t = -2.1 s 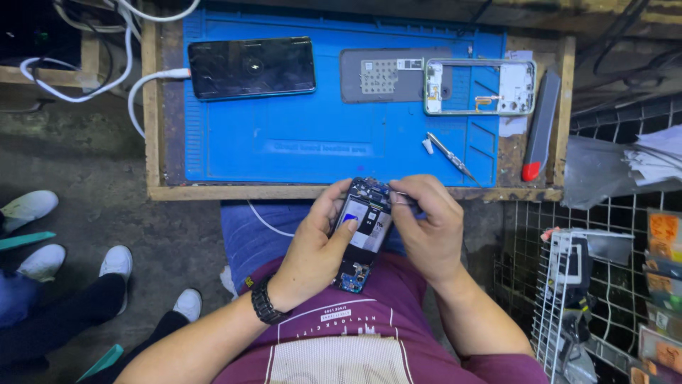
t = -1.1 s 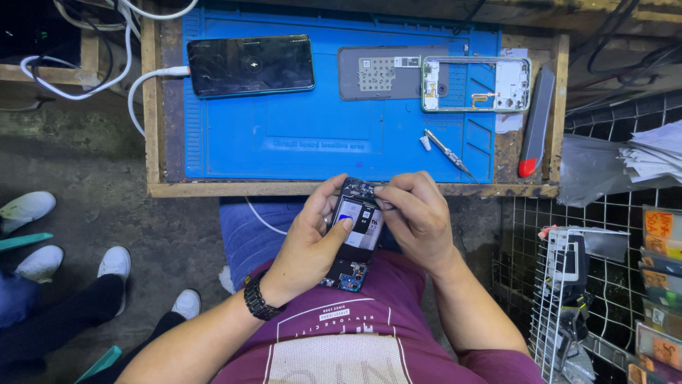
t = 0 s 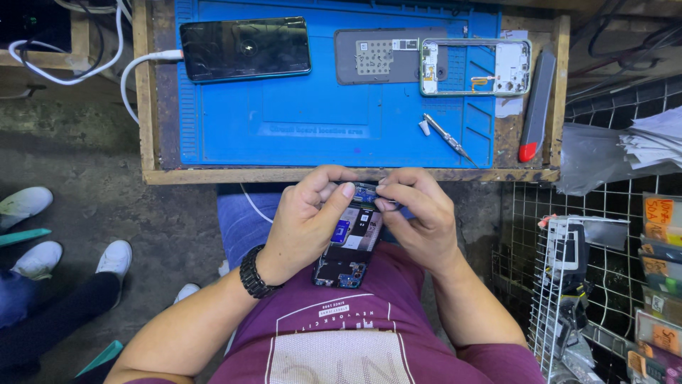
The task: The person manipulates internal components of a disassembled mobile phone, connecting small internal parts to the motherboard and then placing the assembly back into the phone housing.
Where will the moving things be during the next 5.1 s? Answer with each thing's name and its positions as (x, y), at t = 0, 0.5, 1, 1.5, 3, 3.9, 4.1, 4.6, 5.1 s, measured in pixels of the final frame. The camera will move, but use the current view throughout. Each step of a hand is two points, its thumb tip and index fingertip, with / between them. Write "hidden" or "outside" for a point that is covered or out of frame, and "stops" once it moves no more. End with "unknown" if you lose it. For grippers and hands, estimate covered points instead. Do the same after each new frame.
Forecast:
thin metal tweezers: (388, 204) (384, 203) (383, 201) (380, 199) (369, 206) (404, 203) stops
left hand: (351, 187)/(360, 181) (345, 186)/(359, 176) (358, 201)/(360, 172) (354, 203)/(345, 180) (352, 203)/(349, 186) (351, 205)/(344, 186) (351, 206)/(345, 187) (351, 205)/(344, 184) (352, 207)/(341, 174)
right hand: (380, 201)/(380, 188) (375, 201)/(377, 188) (377, 200)/(377, 189) (379, 202)/(373, 186) (365, 204)/(366, 185) (361, 203)/(363, 192) stops

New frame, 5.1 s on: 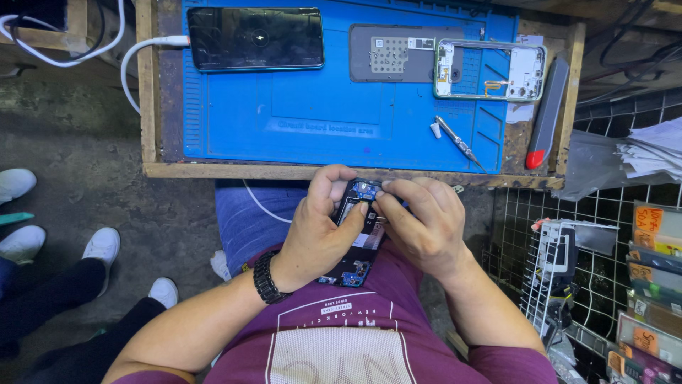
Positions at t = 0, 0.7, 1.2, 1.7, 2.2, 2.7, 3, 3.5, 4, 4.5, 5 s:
opened phone chassis with exposed circuit boards: (355, 233) (354, 233) (355, 233) (357, 235) (357, 235) (358, 238) (359, 245) (363, 250) (361, 249) (356, 235) (357, 237)
left hand: (363, 207)/(355, 171) (356, 188)/(364, 178) (355, 188)/(362, 179) (359, 195)/(361, 186) (362, 191)/(358, 190) (360, 202)/(358, 197) (362, 222)/(362, 199) (368, 228)/(366, 217) (365, 224)/(364, 213) (348, 199)/(363, 181) (349, 212)/(363, 179)
right hand: (377, 204)/(380, 195) (385, 210)/(377, 193) (378, 200)/(380, 183) (381, 198)/(381, 187) (377, 195)/(380, 189) (388, 206)/(383, 189) (385, 218)/(384, 203) (382, 226)/(386, 215) (376, 220)/(381, 216) (380, 213)/(384, 185) (371, 213)/(379, 186)

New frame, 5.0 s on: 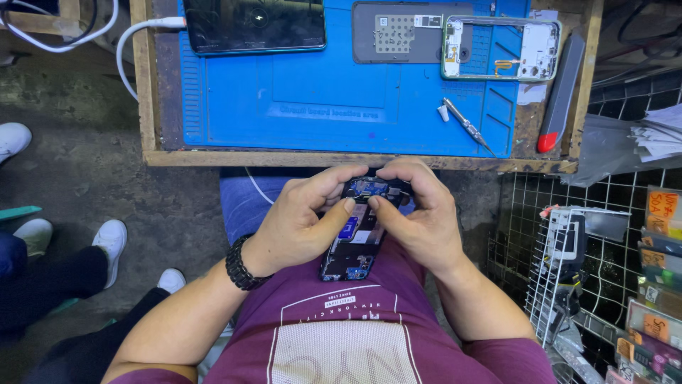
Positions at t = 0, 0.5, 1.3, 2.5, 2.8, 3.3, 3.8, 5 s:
left hand: (350, 203)/(365, 168) (354, 206)/(366, 167) (362, 209)/(371, 175) (366, 199)/(370, 181) (366, 211)/(369, 185) (360, 213)/(367, 186) (365, 213)/(368, 185) (360, 202)/(364, 176)
right hand: (373, 203)/(381, 175) (374, 196)/(381, 176) (375, 199)/(377, 187) (372, 200)/(376, 190) (380, 212)/(379, 189) (379, 216)/(382, 191) (376, 209)/(380, 189) (375, 200)/(374, 185)

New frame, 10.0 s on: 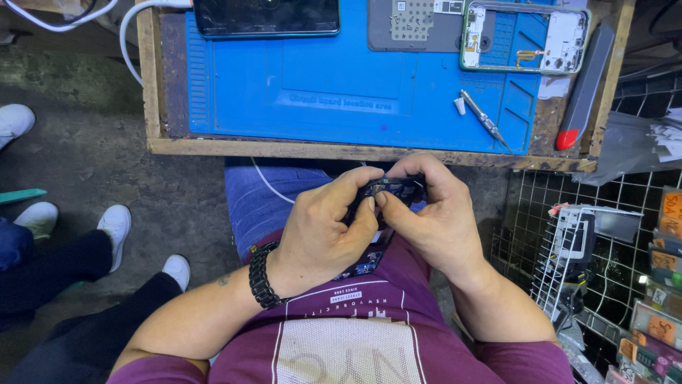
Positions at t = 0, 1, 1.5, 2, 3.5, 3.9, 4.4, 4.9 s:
left hand: (371, 202)/(379, 173) (375, 201)/(380, 179) (375, 200)/(383, 177) (376, 200)/(381, 177) (362, 182)/(375, 159) (362, 178)/(365, 157) (361, 179)/(365, 154) (377, 192)/(378, 167)
right hand: (380, 198)/(390, 179) (382, 199)/(392, 184) (387, 196)/(392, 182) (385, 198)/(393, 184) (387, 186)/(387, 168) (386, 186)/(386, 170) (386, 185)/(387, 168) (388, 192)/(393, 169)

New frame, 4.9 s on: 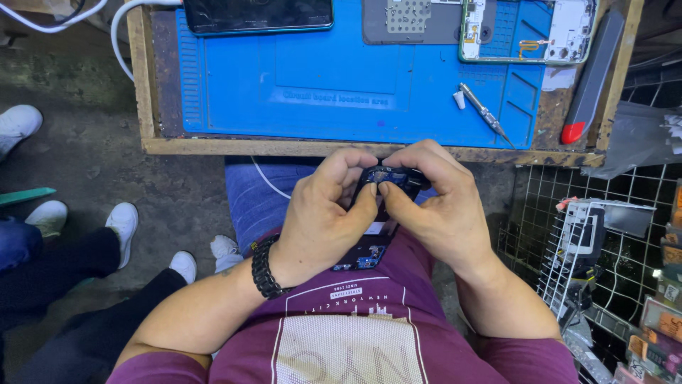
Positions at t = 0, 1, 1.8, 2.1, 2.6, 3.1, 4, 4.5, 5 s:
opened phone chassis with exposed circuit boards: (372, 219) (378, 221) (379, 221) (378, 219) (374, 220) (378, 218) (370, 171) (340, 105) (341, 103)
thin metal tweezers: hidden hidden hidden hidden hidden hidden hidden (450, 152) (407, 114)
left hand: (373, 189)/(373, 163) (377, 193)/(370, 174) (378, 202)/(373, 159) (382, 204)/(377, 160) (384, 207)/(378, 160) (381, 197)/(384, 156) (384, 207)/(360, 127) (341, 142)/(369, 77) (344, 139)/(374, 82)
right hand: (384, 189)/(389, 165) (386, 194)/(389, 179) (405, 186)/(414, 167) (390, 200)/(396, 183) (390, 197)/(396, 184) (400, 192)/(404, 178) (404, 158)/(411, 142) (436, 152)/(443, 116) (421, 137)/(416, 103)

